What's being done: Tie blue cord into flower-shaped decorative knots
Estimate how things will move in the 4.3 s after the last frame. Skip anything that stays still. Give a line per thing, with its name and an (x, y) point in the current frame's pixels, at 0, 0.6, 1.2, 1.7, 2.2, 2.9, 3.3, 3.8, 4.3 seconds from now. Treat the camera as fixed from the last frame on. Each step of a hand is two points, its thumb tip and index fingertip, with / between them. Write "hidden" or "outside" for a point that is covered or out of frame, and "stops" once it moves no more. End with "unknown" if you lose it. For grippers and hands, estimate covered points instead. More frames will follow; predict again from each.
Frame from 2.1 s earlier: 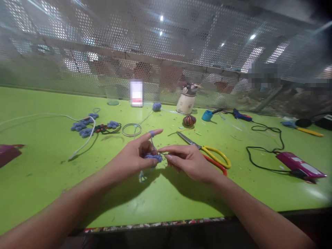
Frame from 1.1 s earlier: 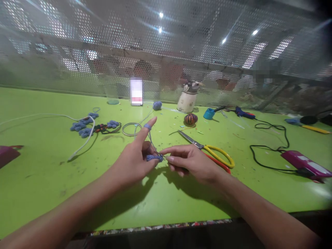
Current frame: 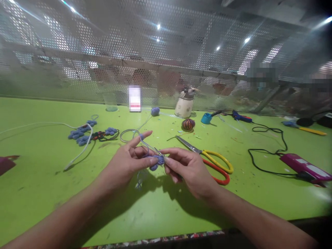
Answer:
blue cord flower piece: (157, 162) (154, 165) (153, 167) (151, 168) (152, 169) (156, 162) (150, 161) (152, 166) (155, 163)
thin crochet hook: (163, 156) (168, 160) (168, 161) (167, 166) (163, 167) (163, 156) (167, 156) (162, 161) (164, 156)
left hand: (160, 158)/(150, 133) (159, 164)/(146, 128) (159, 166)/(144, 127) (155, 166)/(153, 133) (158, 172)/(152, 129) (160, 160)/(151, 128) (151, 158)/(153, 130) (157, 165)/(159, 130) (158, 161)/(157, 133)
right hand: (163, 159)/(157, 154) (168, 163)/(159, 158) (170, 164)/(161, 160) (171, 167)/(167, 170) (163, 168)/(162, 172) (165, 158)/(164, 163) (172, 160)/(167, 162) (161, 162)/(164, 167) (166, 158)/(167, 163)

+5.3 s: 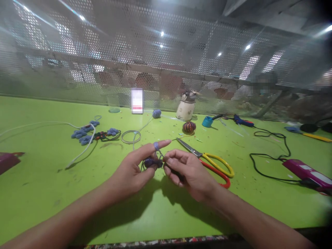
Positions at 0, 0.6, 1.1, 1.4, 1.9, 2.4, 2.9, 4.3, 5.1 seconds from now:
blue cord flower piece: (154, 163) (146, 160) (154, 168) (153, 171) (146, 168) (154, 172) (159, 166) (157, 165) (156, 170)
thin crochet hook: (164, 162) (167, 161) (164, 162) (165, 160) (169, 164) (163, 164) (167, 154) (166, 153) (167, 156)
left hand: (157, 166)/(169, 142) (145, 159)/(150, 146) (156, 169)/(165, 144) (154, 170)/(163, 145) (143, 167)/(152, 153) (159, 173)/(153, 130) (163, 162)/(144, 123) (161, 165)/(155, 126) (158, 168)/(153, 127)
right hand: (165, 158)/(166, 162) (173, 164)/(170, 167) (167, 165)/(168, 171) (168, 162)/(169, 168) (175, 166)/(172, 171) (163, 166)/(167, 171) (169, 155)/(170, 159) (166, 154)/(168, 160) (169, 160)/(166, 161)

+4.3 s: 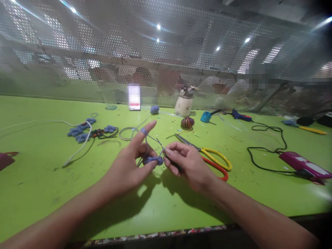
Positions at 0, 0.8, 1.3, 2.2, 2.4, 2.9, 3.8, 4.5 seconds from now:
blue cord flower piece: (155, 160) (153, 165) (153, 166) (152, 164) (151, 164) (144, 159) (148, 162) (154, 167)
thin crochet hook: (164, 149) (165, 151) (164, 152) (165, 152) (165, 151) (164, 154) (161, 157) (161, 155)
left hand: (159, 160)/(152, 121) (156, 164)/(150, 122) (155, 164)/(147, 123) (156, 162)/(145, 119) (155, 162)/(144, 118) (147, 158)/(150, 124) (152, 162)/(160, 136) (159, 169)/(152, 127)
right hand: (164, 150)/(166, 155) (167, 155)/(164, 156) (167, 156)/(163, 157) (168, 154)/(165, 157) (168, 154)/(165, 157) (168, 156)/(166, 161) (164, 159)/(167, 165) (161, 158)/(154, 153)

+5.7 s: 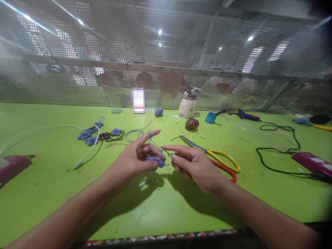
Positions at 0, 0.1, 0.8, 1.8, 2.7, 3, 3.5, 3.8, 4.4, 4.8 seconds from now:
blue cord flower piece: (157, 162) (157, 162) (157, 161) (159, 168) (158, 160) (157, 159) (157, 162) stops
thin crochet hook: (168, 154) (168, 153) (170, 153) (166, 160) (171, 154) (173, 154) (166, 159) stops
left hand: (163, 164)/(159, 131) (164, 164)/(158, 132) (159, 156)/(161, 136) (165, 171)/(159, 135) (161, 161)/(161, 139) (159, 160)/(162, 141) (161, 162)/(164, 147) stops
right hand: (170, 158)/(160, 148) (170, 157)/(160, 148) (171, 156)/(161, 148) (167, 163)/(157, 157) (173, 157)/(163, 151) (178, 156)/(166, 155) (180, 161)/(165, 161) (181, 163)/(164, 163) stops

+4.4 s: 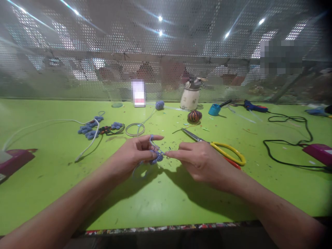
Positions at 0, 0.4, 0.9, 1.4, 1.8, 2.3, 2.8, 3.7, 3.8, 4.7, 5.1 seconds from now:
blue cord flower piece: (157, 158) (157, 156) (156, 153) (157, 148) (158, 146) (156, 147) (159, 155) (157, 156) (157, 157) (151, 153) (152, 156)
thin crochet hook: (164, 154) (165, 154) (167, 153) (168, 150) (167, 148) (164, 147) (168, 148) (170, 146) stops
left hand: (162, 155)/(163, 139) (162, 157)/(164, 140) (160, 153)/(166, 137) (158, 152)/(167, 134) (159, 148)/(161, 128) (161, 147)/(158, 131) (162, 151)/(163, 136) (163, 148)/(161, 127) (163, 147)/(160, 128) (158, 141)/(155, 127) (161, 145)/(155, 128)
right hand: (182, 157)/(164, 157) (182, 157)/(164, 157) (179, 157)/(161, 154) (172, 155)/(158, 151) (170, 153)/(159, 149) (178, 155)/(161, 148) (173, 151)/(160, 144) (171, 150)/(161, 142) (171, 150)/(160, 142) (182, 149)/(168, 144) (177, 148)/(167, 148)

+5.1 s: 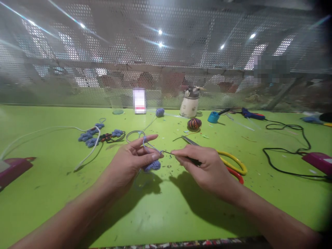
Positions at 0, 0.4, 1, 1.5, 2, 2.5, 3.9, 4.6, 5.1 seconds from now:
left hand: (163, 154)/(157, 136) (162, 153)/(156, 136) (163, 154)/(157, 137) (163, 154)/(158, 137) (163, 154)/(158, 137) (164, 156)/(159, 138) (163, 155)/(160, 141) (163, 154)/(162, 154) (164, 155)/(162, 153)

